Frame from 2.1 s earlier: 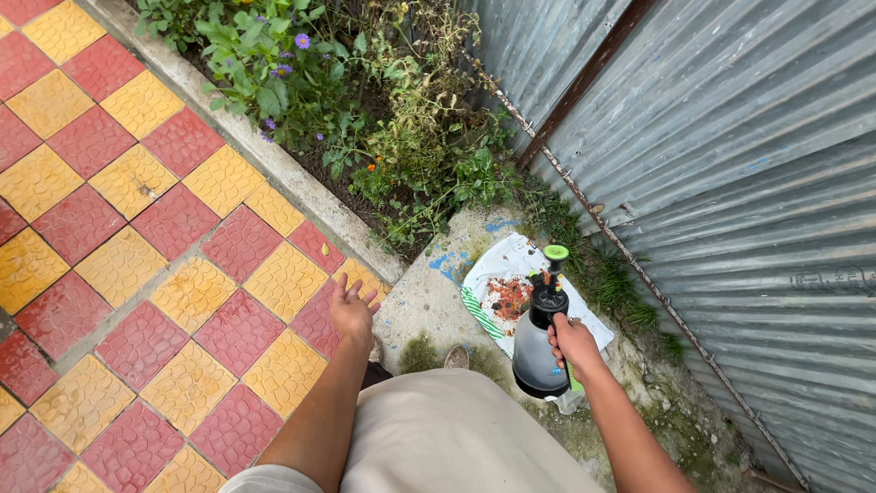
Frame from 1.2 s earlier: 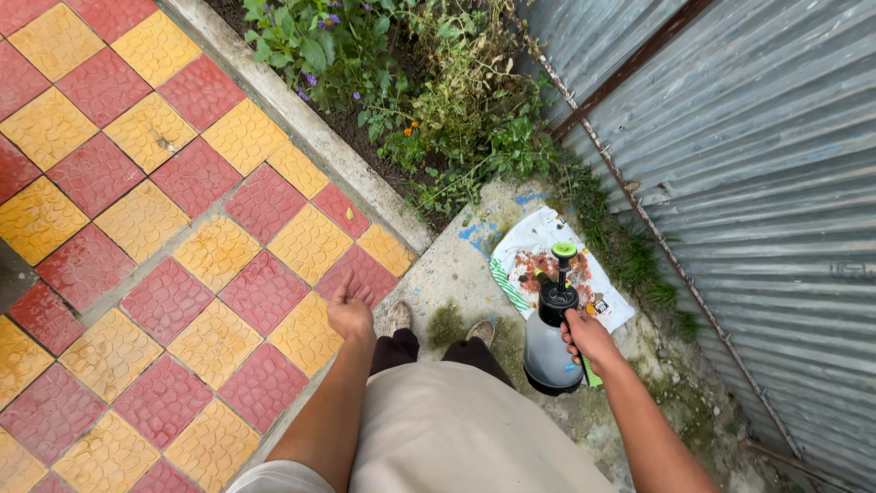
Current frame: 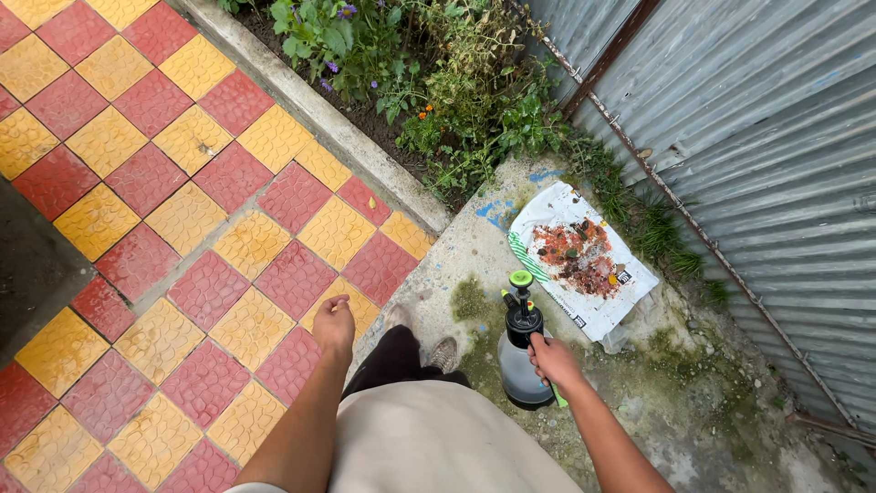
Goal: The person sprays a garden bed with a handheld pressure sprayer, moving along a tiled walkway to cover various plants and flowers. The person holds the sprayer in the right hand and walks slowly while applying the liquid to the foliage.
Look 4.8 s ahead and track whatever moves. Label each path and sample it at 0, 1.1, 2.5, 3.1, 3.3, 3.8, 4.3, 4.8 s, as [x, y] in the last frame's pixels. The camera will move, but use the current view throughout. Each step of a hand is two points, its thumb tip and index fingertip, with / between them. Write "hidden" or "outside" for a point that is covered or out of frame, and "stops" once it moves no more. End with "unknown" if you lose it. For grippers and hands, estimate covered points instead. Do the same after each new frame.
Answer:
handheld pressure sprayer with green knob: [526, 349] [495, 361] [545, 234] [542, 145] [539, 136] [559, 119] [579, 86] [581, 67]
left hand: [341, 304]/[349, 301] [313, 299]/[320, 288] [378, 183]/[374, 170] [376, 152]/[364, 138] [378, 132]/[368, 123] [393, 112]/[391, 109] [413, 76]/[398, 75] [407, 58]/[395, 47]
right hand: [532, 338]/[529, 356] [514, 351]/[509, 367] [556, 229]/[556, 247] [559, 136]/[553, 152] [554, 129]/[552, 145] [572, 106]/[568, 121] [588, 75]/[585, 92] [597, 53]/[591, 69]

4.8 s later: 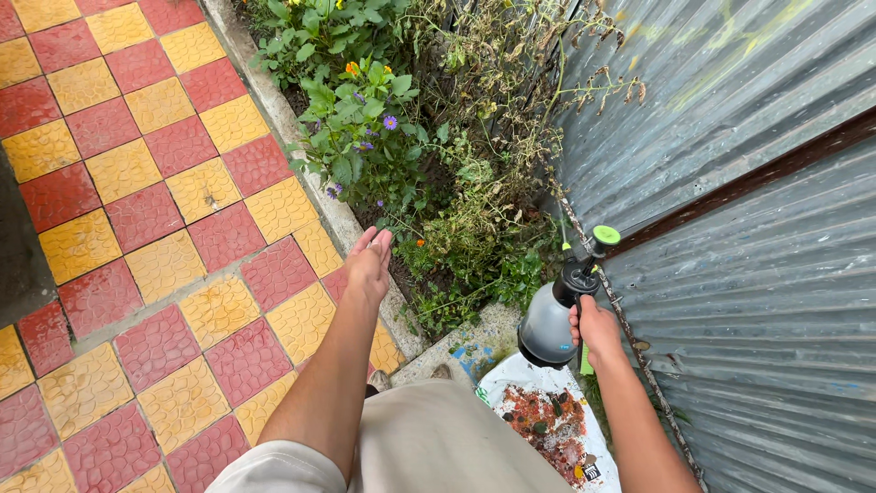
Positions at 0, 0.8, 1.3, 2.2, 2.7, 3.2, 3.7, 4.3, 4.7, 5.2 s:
handheld pressure sprayer with green knob: [560, 310] [526, 314] [524, 324] [494, 339] [496, 343] [510, 360] [524, 352] [544, 343] [547, 352] [534, 362]
left hand: [378, 246]/[372, 227] [354, 266]/[339, 253] [340, 263]/[330, 264] [324, 284]/[308, 280] [305, 285]/[322, 277] [350, 294]/[373, 303] [328, 293]/[350, 286] [353, 276]/[377, 273] [362, 276]/[386, 275] [356, 282]/[383, 282]
right hand: [580, 302]/[570, 316] [548, 302]/[536, 318] [540, 307]/[532, 325] [498, 324]/[499, 342] [500, 326]/[501, 345] [515, 339]/[514, 358] [542, 340]/[533, 356] [568, 337]/[556, 355] [566, 346]/[557, 365] [550, 354]/[542, 374]

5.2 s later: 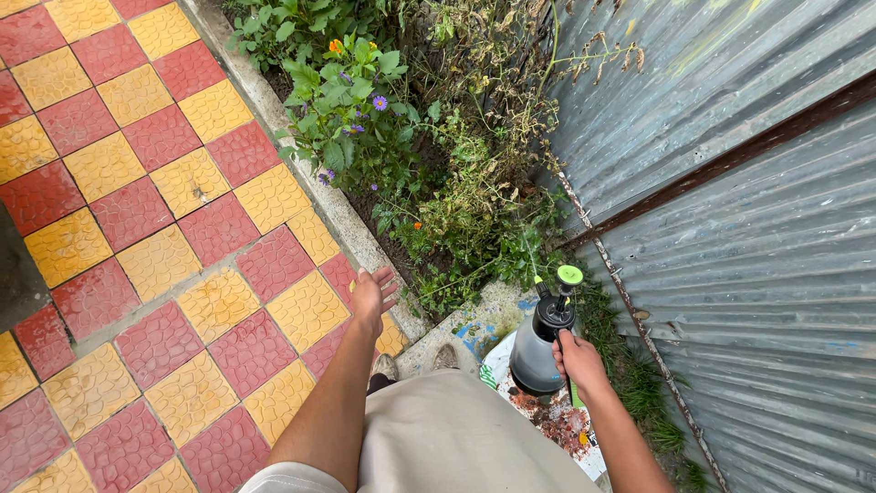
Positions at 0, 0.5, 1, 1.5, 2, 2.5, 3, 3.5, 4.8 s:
handheld pressure sprayer with green knob: [545, 341] [533, 345] [544, 365] [546, 386] [563, 411] [573, 391] [573, 365] [538, 314] [485, 269]
left hand: [360, 271]/[387, 269] [351, 277]/[379, 277] [355, 282]/[381, 283] [362, 281]/[389, 286] [409, 276]/[419, 279] [408, 297]/[411, 270] [396, 279]/[403, 277] [374, 273]/[386, 270] [352, 312]/[329, 292]
right hand: [560, 332]/[553, 352] [547, 339]/[544, 359] [557, 355]/[550, 374] [562, 374]/[552, 394] [581, 404]/[574, 420] [594, 387]/[582, 403] [596, 357]/[587, 375] [562, 299]/[563, 318] [503, 255]/[503, 274]

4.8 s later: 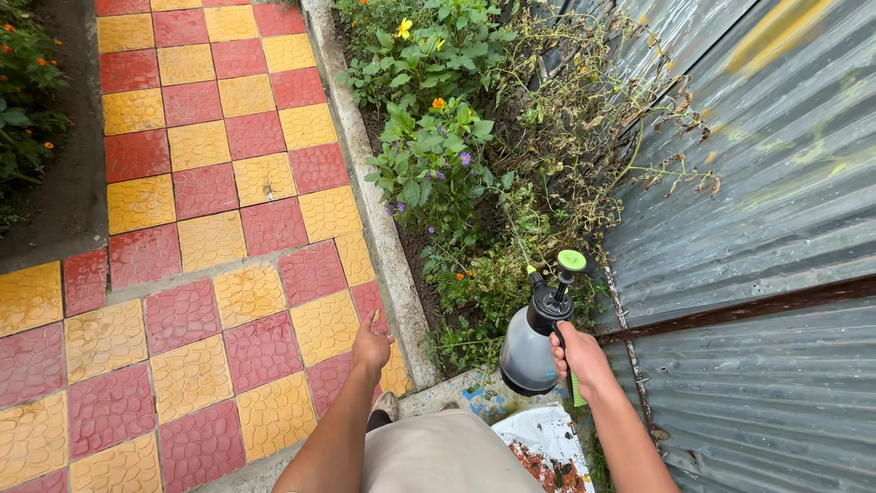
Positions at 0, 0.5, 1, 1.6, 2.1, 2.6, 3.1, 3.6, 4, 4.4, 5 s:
handheld pressure sprayer with green knob: [538, 334] [520, 334] [500, 325] [518, 299] [537, 297] [531, 299] [526, 306] [514, 310] [506, 310] [509, 316] [506, 327]
left hand: [389, 339]/[373, 313] [356, 332]/[358, 316] [347, 324]/[346, 320] [360, 326]/[358, 331] [381, 314]/[387, 317] [365, 316]/[375, 318] [353, 312]/[366, 313] [344, 319]/[356, 318] [345, 330]/[350, 315] [340, 327]/[346, 316] [361, 313]/[354, 309]
right hand: [558, 325]/[554, 344] [542, 323]/[538, 342] [517, 313]/[513, 333] [528, 288]/[527, 305] [544, 288]/[545, 304] [541, 288]/[541, 305] [534, 296]/[535, 313] [525, 299]/[523, 317] [516, 299]/[514, 316] [518, 302]/[517, 320] [517, 313]/[515, 328]

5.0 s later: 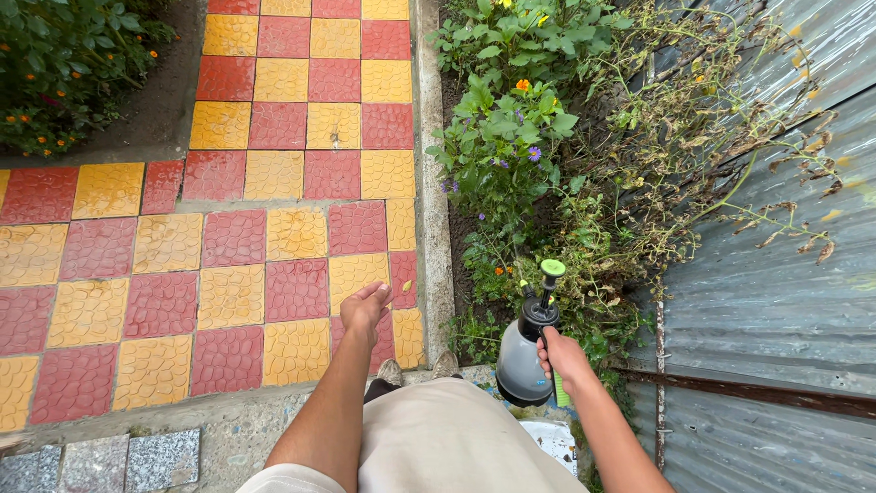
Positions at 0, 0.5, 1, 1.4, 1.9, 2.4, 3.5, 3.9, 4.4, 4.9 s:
handheld pressure sprayer with green knob: [528, 345] [531, 343] [532, 328] [526, 326] [521, 308] [519, 314] [570, 289] [580, 283] [581, 279] [593, 287]
left hand: [386, 289]/[381, 282] [370, 291]/[371, 292] [370, 293]/[374, 293] [369, 292]/[374, 292] [364, 298]/[367, 296] [362, 300]/[365, 298] [379, 257]/[387, 250] [391, 252]/[400, 246] [395, 251]/[405, 245] [390, 254]/[398, 248]
right hand: [545, 334]/[538, 349] [541, 333]/[536, 349] [547, 325]/[540, 342] [539, 324]/[532, 341] [537, 307]/[530, 323] [534, 309]/[526, 326] [593, 284]/[580, 300] [607, 278]/[591, 296] [609, 275]/[595, 291] [619, 285]/[603, 301]

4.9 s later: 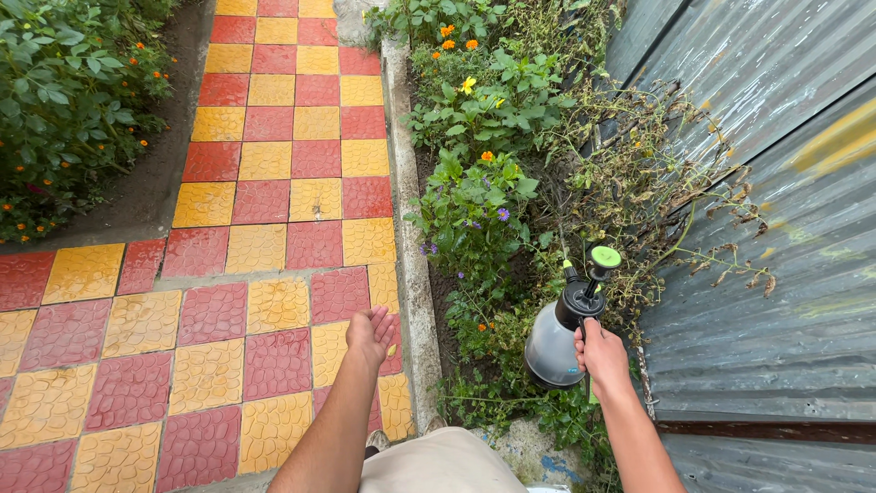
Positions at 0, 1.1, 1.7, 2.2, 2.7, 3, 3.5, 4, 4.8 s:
handheld pressure sprayer with green knob: [564, 327] [547, 348] [543, 334] [539, 348] [557, 354] [562, 369] [556, 378] [519, 372] [432, 327]
left hand: [371, 312]/[379, 306] [370, 327]/[377, 322] [369, 331]/[376, 324] [361, 334]/[368, 328] [354, 333]/[371, 328] [342, 339]/[375, 325] [363, 354]/[382, 346] [312, 365]/[347, 354] [218, 333]/[244, 321]
right hand: [587, 324]/[574, 340] [574, 345]/[563, 365] [568, 335]/[555, 353] [559, 341]/[549, 360] [576, 350]/[565, 368] [578, 363]/[570, 382] [568, 378]/[560, 393] [536, 366]/[528, 381] [457, 328]/[457, 337]

